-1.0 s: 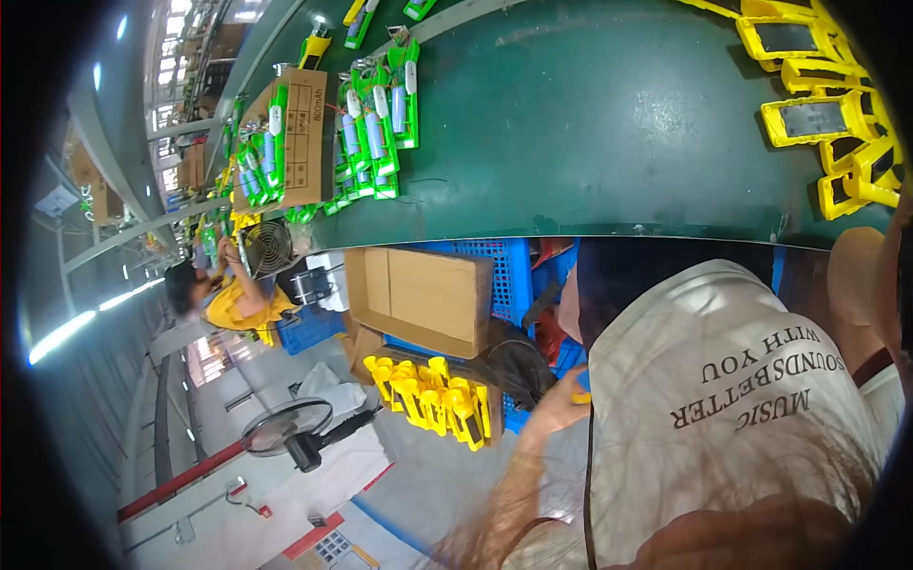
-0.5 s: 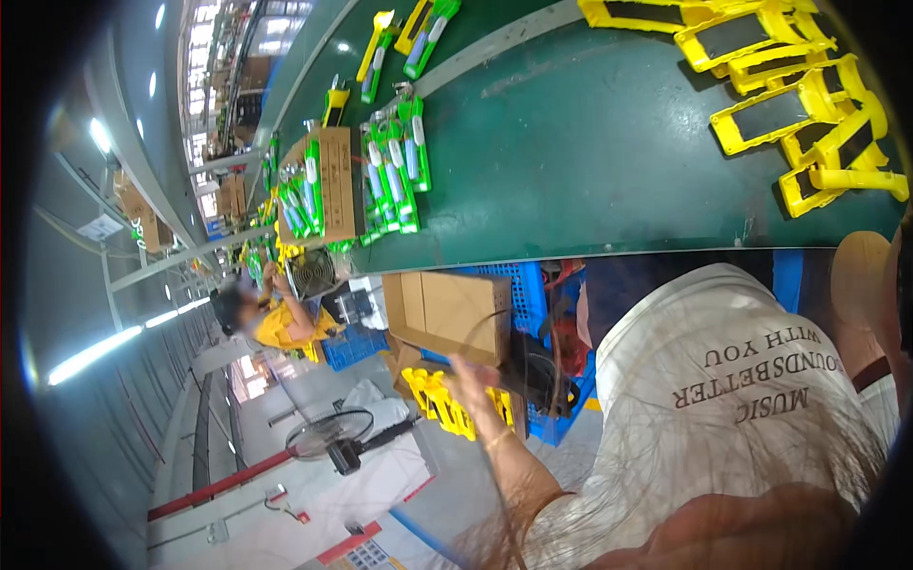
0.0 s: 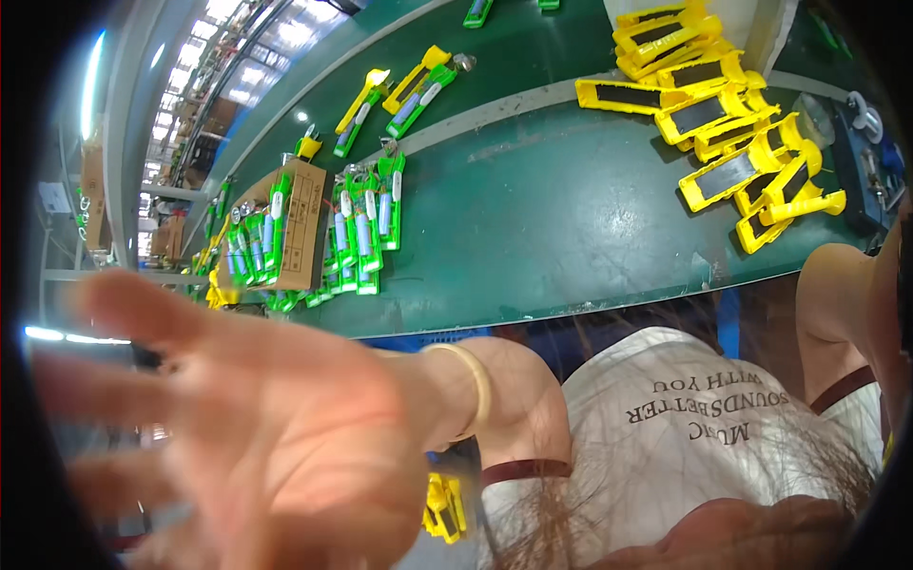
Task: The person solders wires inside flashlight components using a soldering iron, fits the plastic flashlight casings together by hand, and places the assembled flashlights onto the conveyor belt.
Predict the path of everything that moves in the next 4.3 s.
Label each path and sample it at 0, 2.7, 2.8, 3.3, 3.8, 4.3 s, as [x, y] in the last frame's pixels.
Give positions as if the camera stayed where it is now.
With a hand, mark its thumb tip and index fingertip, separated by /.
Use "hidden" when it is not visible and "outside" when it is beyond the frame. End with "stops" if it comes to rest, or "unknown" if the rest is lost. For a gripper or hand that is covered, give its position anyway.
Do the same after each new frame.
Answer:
grey soldering iron: hidden [752, 209] [750, 207] [748, 195] [677, 164] [672, 137]
green flashlight casing with battery: hidden [572, 55] [601, 82] [575, 180] [570, 226] [552, 200]
yellow casing with solar panel: [631, 95] [631, 95] [631, 95] [569, 151] [554, 144] [537, 142]
yellow casing with solar panel: [705, 113] [705, 113] [705, 113] [655, 135] [615, 152] [608, 144]
left hand: [266, 541]/[73, 406] [540, 90]/[529, 57] [555, 101]/[549, 65] [533, 210]/[534, 175] [519, 238]/[528, 205] [501, 211]/[505, 180]

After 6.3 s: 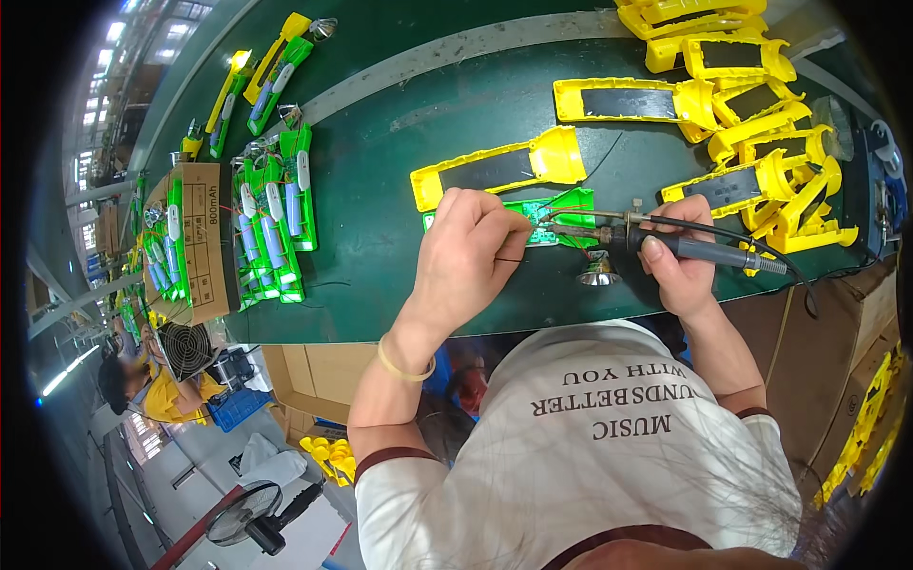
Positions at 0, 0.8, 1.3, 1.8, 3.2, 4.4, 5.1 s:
grey soldering iron: [668, 244] [679, 244] [675, 250] [680, 249] [679, 226] [663, 179] [656, 206]
green flashlight casing with battery: [519, 219] [519, 219] [519, 219] [519, 219] [482, 246] [490, 252] [490, 252]
yellow casing with solar panel: [498, 170] [498, 170] [498, 170] [498, 170] [510, 194] [519, 204] [520, 197]
left hand: [514, 235]/[516, 229] [505, 267]/[500, 252] [503, 254]/[528, 238] [507, 257]/[527, 239] [516, 209]/[521, 205] [529, 218]/[533, 212] [459, 221]/[458, 217]
right hand: [643, 246]/[664, 227] [670, 244]/[684, 226] [661, 250]/[679, 233] [666, 248]/[680, 231] [649, 224]/[668, 209] [641, 168]/[649, 154] [626, 203]/[650, 183]

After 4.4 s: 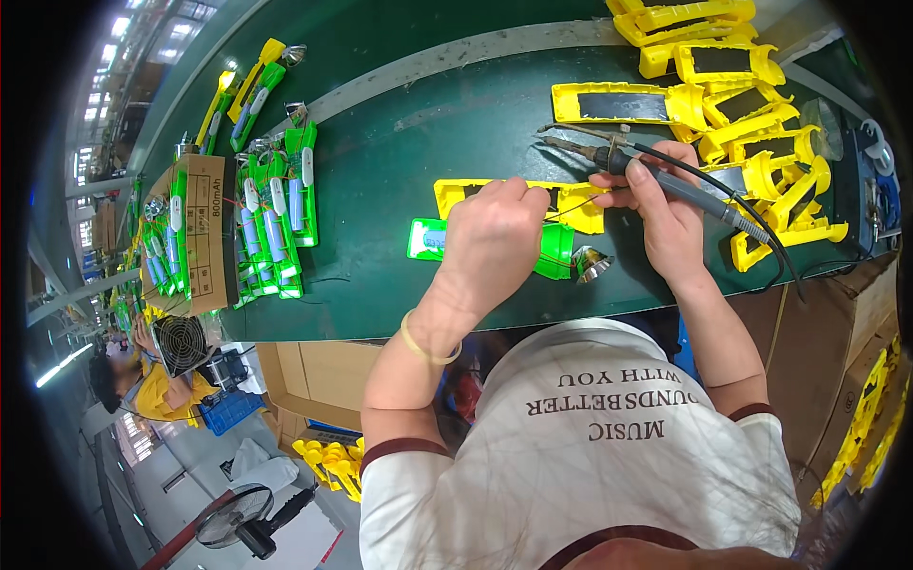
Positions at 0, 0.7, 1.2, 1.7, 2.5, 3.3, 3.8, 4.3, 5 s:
grey soldering iron: [659, 178] [653, 203] [607, 214] [595, 208] [661, 197] [680, 192] [630, 196] [612, 200] [586, 220]
yellow casing with solar panel: [522, 201] [523, 194] [510, 200] [508, 198] [530, 205] [529, 208] [508, 209] [496, 205] [494, 206]
left hand: [531, 216]/[535, 210] [464, 215]/[463, 212] [456, 204]/[460, 197] [454, 200]/[459, 199] [535, 182]/[536, 163] [509, 168]/[496, 176] [461, 195]/[454, 183] [456, 207]/[460, 192] [442, 213]/[441, 208]
right hand: [639, 167]/[646, 155] [625, 199]/[647, 182] [563, 214]/[586, 200] [562, 209]/[584, 195] [644, 187]/[652, 170] [680, 195]/[686, 172] [615, 198]/[636, 176] [584, 203]/[610, 182] [555, 224]/[576, 207]

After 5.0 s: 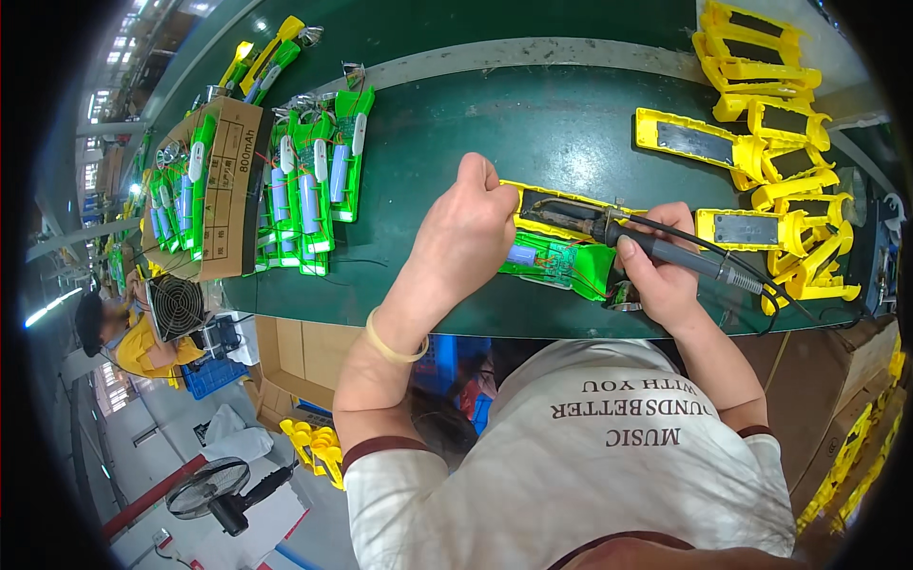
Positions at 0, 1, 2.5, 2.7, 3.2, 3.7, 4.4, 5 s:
grey soldering iron: [649, 245] [677, 242] [748, 280] [745, 270] [740, 278] [745, 273] [747, 298] [716, 313]
green flashlight casing with battery: [542, 261] [542, 261] [583, 301] [568, 234] [453, 12] stops
yellow casing with solar panel: [565, 215] [579, 216] [607, 276] [575, 201] outside stops
yellow casing with solar panel: [750, 231] [750, 231] [671, 204] [670, 196] [657, 213] [664, 202] [608, 197] [608, 197]
green flashlight casing with battery: hidden hidden outside outside outside outside [602, 253] [609, 254]
left hand: [503, 211]/[504, 207] [502, 207]/[502, 202] [507, 286]/[518, 245] [492, 241]/[488, 202] outside [534, 29]/outside [591, 271]/[602, 257] [587, 262]/[596, 254]
right hand: [619, 244]/[640, 230] [660, 242]/[684, 223] [755, 298]/[755, 264] [753, 291]/[749, 259] [752, 297]/[742, 279] [743, 282]/[737, 260] [749, 301]/[753, 279] [685, 305]/[708, 293]

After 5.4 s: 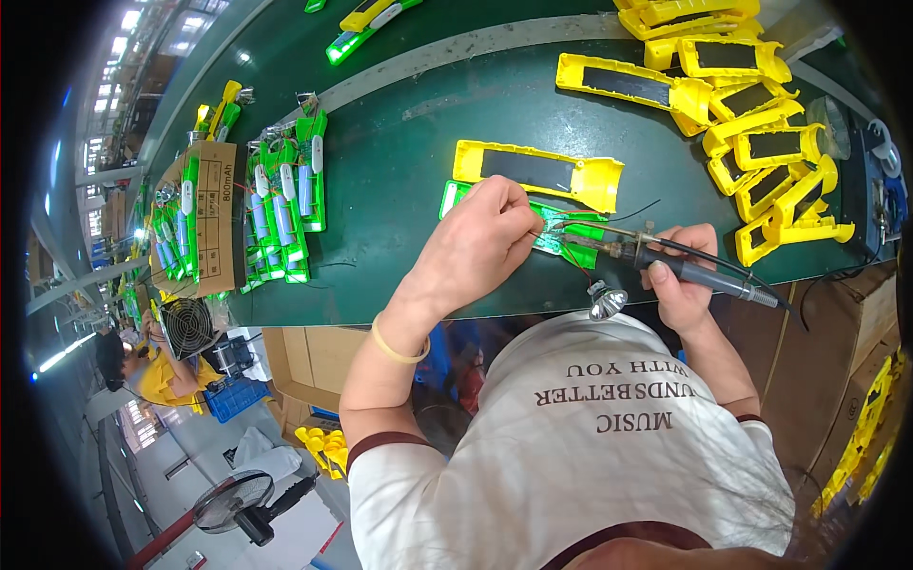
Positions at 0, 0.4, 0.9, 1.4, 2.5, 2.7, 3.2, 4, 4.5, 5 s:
grey soldering iron: [679, 266] [682, 267] [681, 280] [678, 282] [730, 213] [683, 172] [692, 218] [700, 226] [684, 197] [682, 205]
yellow casing with solar panel: [536, 171] [536, 171] [536, 171] [536, 171] [536, 171] [536, 171] [519, 179] [519, 182] [543, 191] [547, 193]
green flashlight casing with battery: [531, 224] [531, 224] [531, 224] [531, 224] [531, 224] [531, 224] [488, 222] [520, 239] stops
left hand: [527, 238]/[532, 230] [528, 236]/[534, 219] [509, 248]/[523, 232] [520, 252]/[530, 242] [592, 217]/[592, 204] [574, 215]/[575, 209] [531, 197]/[534, 188] [532, 194]/[534, 189] [559, 209]/[558, 203] [503, 234]/[495, 203]
right hand: [648, 266]/[673, 250] [667, 268]/[688, 249] [660, 279]/[683, 260] [649, 281]/[674, 262] [745, 220]/[742, 195] [672, 166]/[684, 151] [672, 214]/[688, 198] [676, 221]/[691, 201] [661, 186]/[671, 170] [661, 201]/[680, 183]

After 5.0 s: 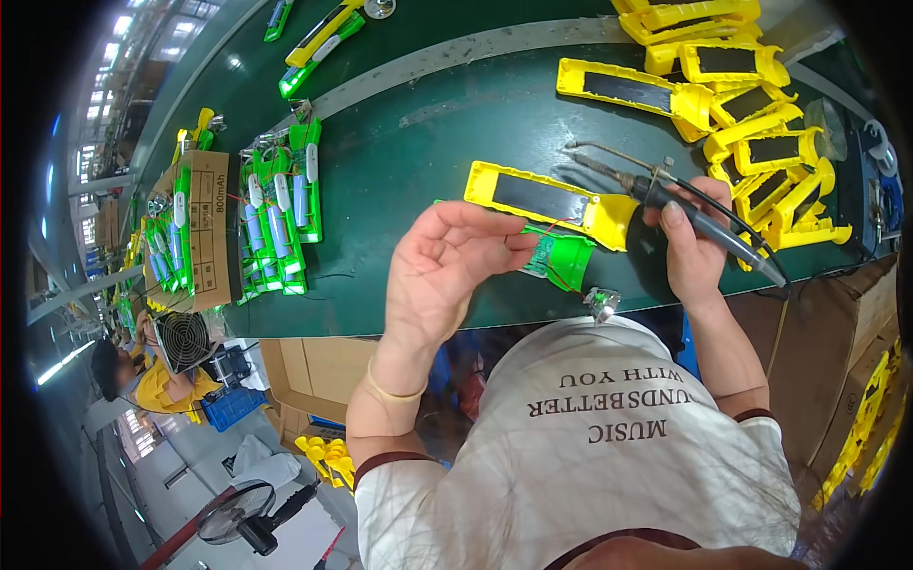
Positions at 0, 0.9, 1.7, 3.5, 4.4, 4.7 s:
grey soldering iron: [685, 212] [622, 221] [619, 220] [614, 216] [721, 189] [717, 136]
left hand: [508, 245]/[499, 215] [477, 194]/[474, 190] [476, 195]/[481, 192] [471, 193]/[475, 188] stops
right hand: [665, 210]/[682, 190] [583, 223]/[605, 207] [583, 222]/[605, 205] [576, 218]/[597, 200] [697, 178]/[711, 157] [706, 124]/[714, 107]

